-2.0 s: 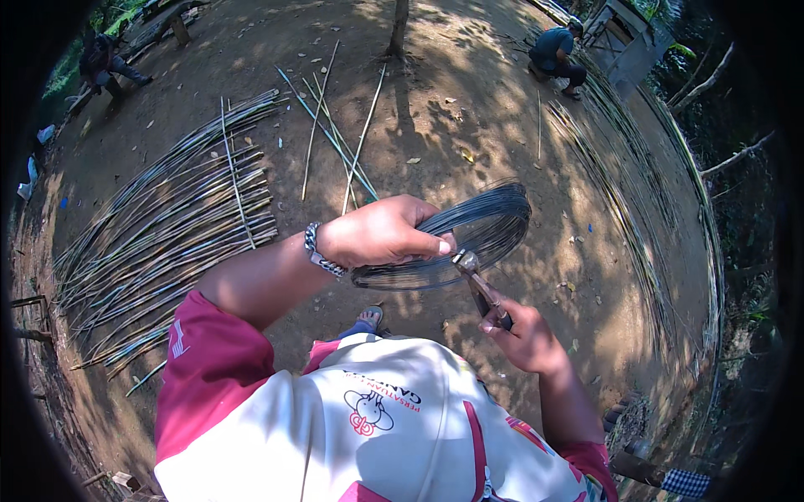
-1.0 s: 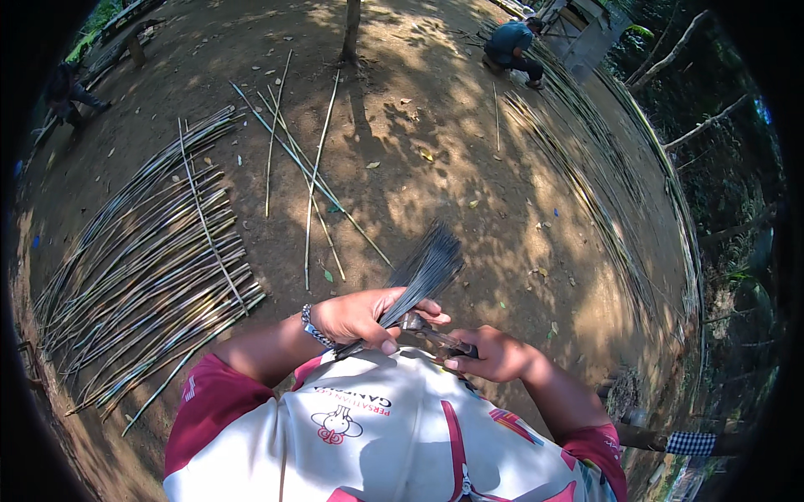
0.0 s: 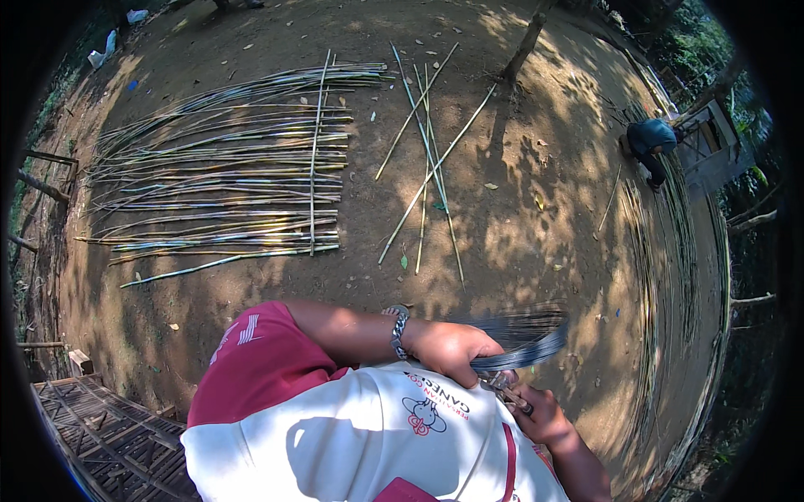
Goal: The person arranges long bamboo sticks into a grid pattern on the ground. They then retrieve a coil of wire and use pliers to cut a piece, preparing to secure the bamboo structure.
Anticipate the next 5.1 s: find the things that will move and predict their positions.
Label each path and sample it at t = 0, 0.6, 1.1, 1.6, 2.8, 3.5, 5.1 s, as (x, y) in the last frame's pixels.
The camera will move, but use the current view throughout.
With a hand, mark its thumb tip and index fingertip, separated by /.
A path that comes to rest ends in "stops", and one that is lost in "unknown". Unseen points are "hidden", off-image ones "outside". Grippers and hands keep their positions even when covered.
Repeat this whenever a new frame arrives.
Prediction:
coil of dark wire: (509, 339) (465, 313) (510, 316) (578, 330) (319, 383) hidden (426, 398)
rusty metal pliers: (510, 394) (511, 367) (551, 352) (591, 353) (605, 254) (609, 268) (679, 307)
left hand: (465, 385)/(499, 379) (450, 372)/(494, 358) (496, 371)/(529, 348) (556, 361)/(569, 336) (341, 393)/(329, 390) (507, 254)/(531, 251) (101, 376)/(104, 370)
right hand: (511, 410)/(513, 399) (525, 386)/(520, 370) (566, 364)/(556, 351) (594, 353)/(587, 347) (601, 263)/(599, 257) (609, 269)/(602, 262) (661, 296)/(659, 303)

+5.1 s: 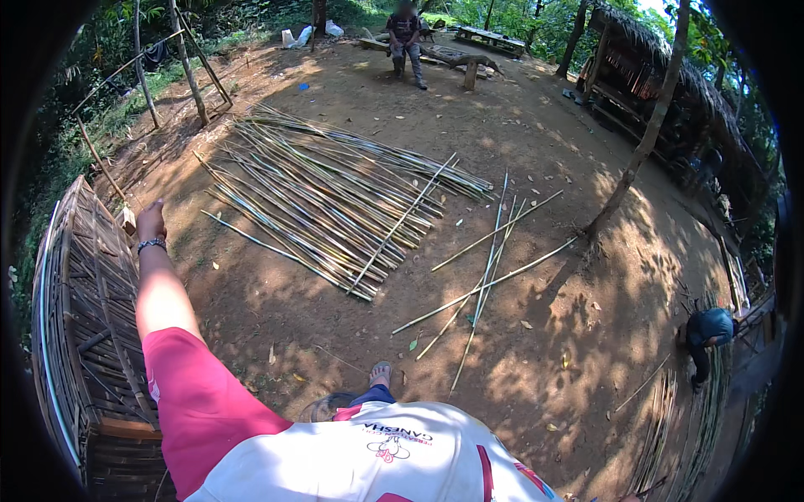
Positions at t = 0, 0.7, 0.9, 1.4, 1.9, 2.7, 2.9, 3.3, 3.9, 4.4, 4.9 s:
rusty metal pliers: (651, 489) (636, 416) (540, 383) (500, 365) (470, 341) (418, 255) (413, 253) (409, 237) (414, 244) (429, 243) (440, 248)
thin piece of wire: hidden hidden (462, 316) (469, 367) (406, 299) (404, 272) (397, 275) (389, 261) (394, 252) (406, 255) (406, 264)
left hand: (158, 199)/(161, 201) (292, 195)/(304, 194) (456, 313)/(464, 311) (469, 371)/(479, 360) (392, 292)/(402, 299) (400, 275)/(400, 292) (392, 279)/(396, 294) (382, 270)/(384, 290) (388, 255)/(389, 261) (397, 261)/(400, 269) (385, 274)/(386, 284)
right hand: (635, 474)/(629, 481) (622, 412)/(627, 410) (515, 385)/(524, 378) (477, 367)/(480, 359) (459, 343)/(459, 345) (408, 259)/(408, 262) (403, 255)/(405, 255) (399, 238)/(402, 237) (401, 249)/(403, 248) (416, 246)/(419, 245) (430, 248)/(429, 244)

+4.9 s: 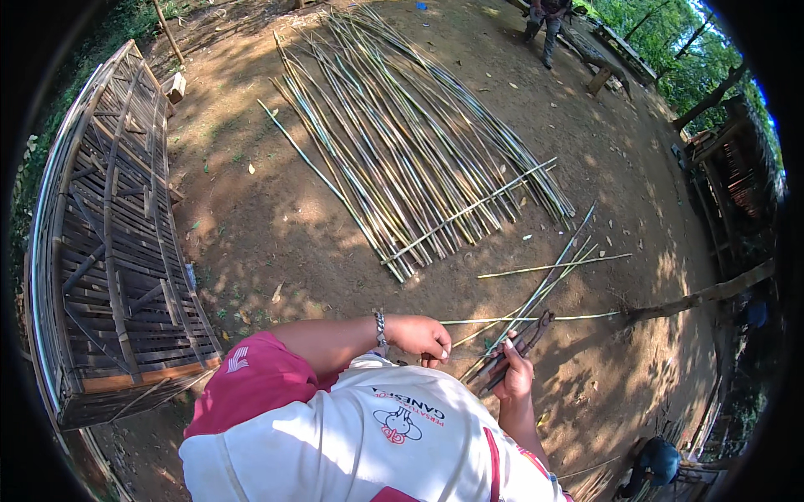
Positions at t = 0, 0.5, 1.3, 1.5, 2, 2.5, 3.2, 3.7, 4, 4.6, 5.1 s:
rusty metal pliers: (518, 348) (509, 342) (494, 337) (490, 340) (473, 332) (479, 332) (488, 336) (493, 335) (503, 338) (507, 339) (519, 340)
thin piece of wire: (474, 350) (460, 341) (467, 340) (460, 344) (446, 341) (450, 341) (454, 339) (464, 341) (471, 340) (478, 338) (489, 336)
left hand: (446, 357)/(442, 364) (422, 350)/(420, 357) (466, 343)/(459, 349) (456, 345)/(451, 349) (442, 342)/(437, 346) (449, 344)/(440, 350) (446, 343)/(445, 351) (460, 343)/(459, 346) (465, 342)/(464, 346) (474, 342)/(472, 348) (484, 339)/(481, 345)
right hand: (508, 344)/(508, 331) (498, 340)/(497, 330) (473, 337)/(477, 336) (465, 346)/(469, 343) (451, 342)/(456, 343) (455, 343)/(463, 342) (463, 342)/(468, 338) (469, 341)/(475, 336) (480, 340)/(485, 335) (485, 337)/(492, 335) (498, 334)/(504, 333)

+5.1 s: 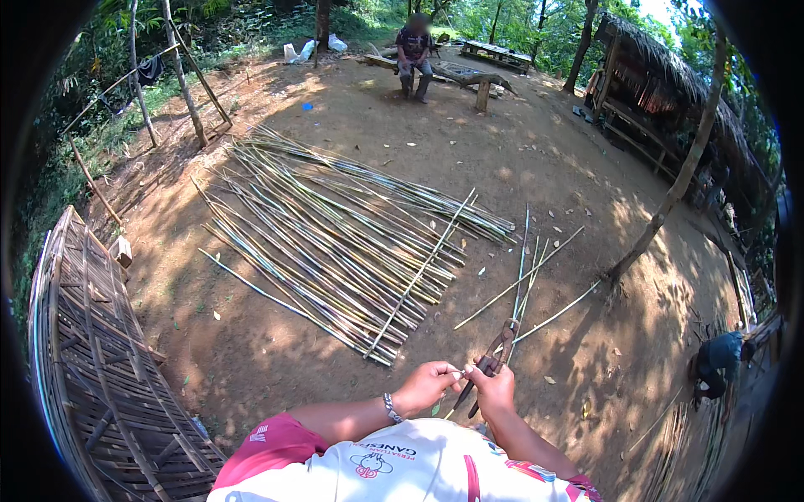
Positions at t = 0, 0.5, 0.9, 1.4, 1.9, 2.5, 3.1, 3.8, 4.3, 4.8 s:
rusty metal pliers: (491, 361) (503, 342) (362, 425) (374, 420) (335, 412) (293, 403) (306, 415) (305, 421) (322, 424) (332, 431)
thin piece of wire: (462, 371) (451, 322) (425, 235) (466, 314) (432, 348) (419, 398) (429, 406) (440, 401) (443, 377) (413, 392)
left hand: (458, 376)/(459, 382) (421, 285)/(425, 292) (429, 192)/(434, 196) (440, 266)/(451, 267) (378, 261)/(382, 260) (298, 297)/(292, 292) (293, 292)/(293, 290) (284, 299)/(284, 296) (298, 281)/(301, 280) (328, 283)/(329, 284)
right hand: (469, 366)/(475, 363) (487, 356)/(488, 351) (400, 426)/(385, 414) (407, 414)/(408, 384) (483, 392)/(481, 386) (564, 501)/outside (579, 501)/outside (608, 472)/(608, 473) (640, 448)/(639, 459) (584, 495)/(592, 499)

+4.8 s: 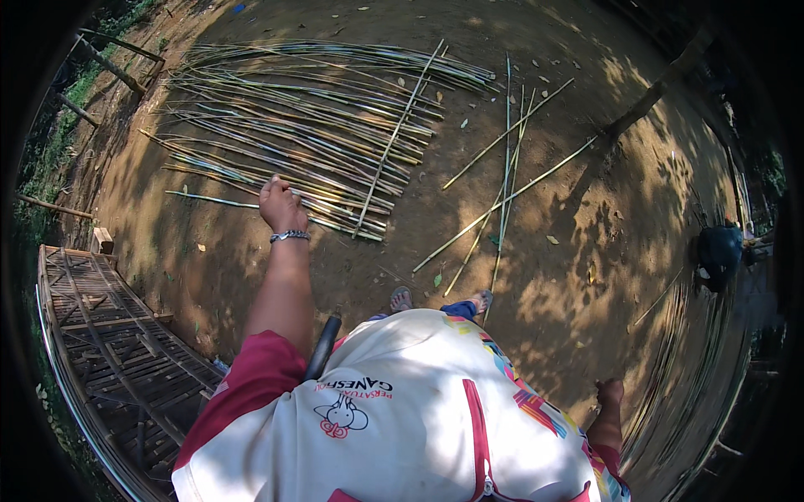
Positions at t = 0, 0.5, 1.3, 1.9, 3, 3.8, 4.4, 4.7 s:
rusty metal pliers: (324, 345) (346, 346) (324, 352) (333, 333) (336, 339) (327, 341) (330, 332) (353, 319)
thin piece of wire: (402, 279) (460, 197) (459, 242) (532, 265) (509, 268) (498, 210) (540, 260) (598, 314)
left hand: (276, 177)/(278, 177) (440, 182)/(441, 179) (390, 205)/(387, 196) (461, 266)/(465, 268) (479, 277)/(483, 277) (403, 174)/(411, 170) (401, 204)/(401, 204) (462, 200)/(435, 178)
right hand: (597, 381)/(605, 387) (474, 219)/(479, 193) (514, 270)/(513, 264) (595, 275)/(596, 270) (529, 279)/(528, 270) (573, 241)/(566, 241) (640, 242)/(632, 235) (667, 278)/(660, 271)

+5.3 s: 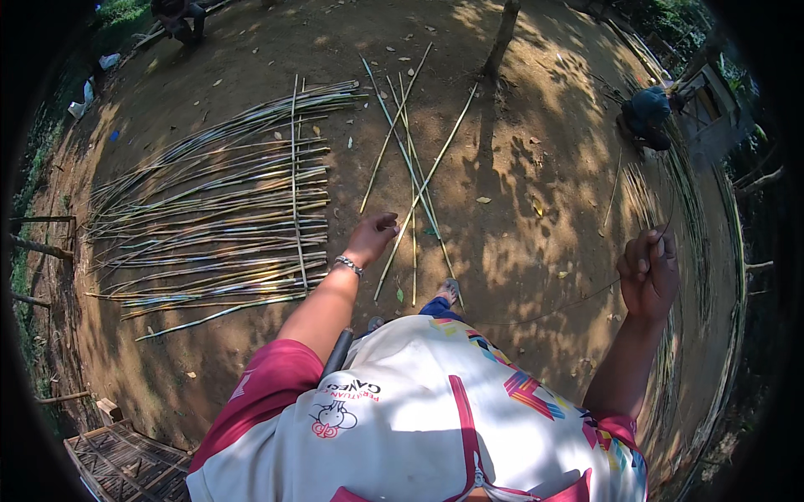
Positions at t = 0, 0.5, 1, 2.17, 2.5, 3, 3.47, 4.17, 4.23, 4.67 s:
rusty metal pliers: (338, 351) (344, 352) (367, 336) (345, 351) (340, 374) (334, 406) (319, 408) (278, 369) stops
thin piece of wire: (578, 301) (583, 287) (612, 304) (452, 229) (433, 233) (406, 245) (409, 239) (535, 252) (539, 254) (545, 262)
left hand: (397, 230)/(393, 215) (386, 215)/(355, 212) (387, 174)/(378, 162) (377, 188)/(417, 220) (373, 213)/(406, 250) (371, 245)/(410, 294) (339, 243)/(377, 257) (288, 272)/(290, 268) (286, 273)/(288, 271) (293, 311)/(283, 310)
right hand: (660, 243)/(651, 237) (678, 256)/(671, 249) (710, 311)/(707, 305) (520, 212)/(517, 211) (481, 206)/(483, 209) (427, 228)/(422, 227) (466, 217)/(462, 217) (603, 206)/(600, 193) (611, 210)/(609, 198) (623, 221)/(621, 213)

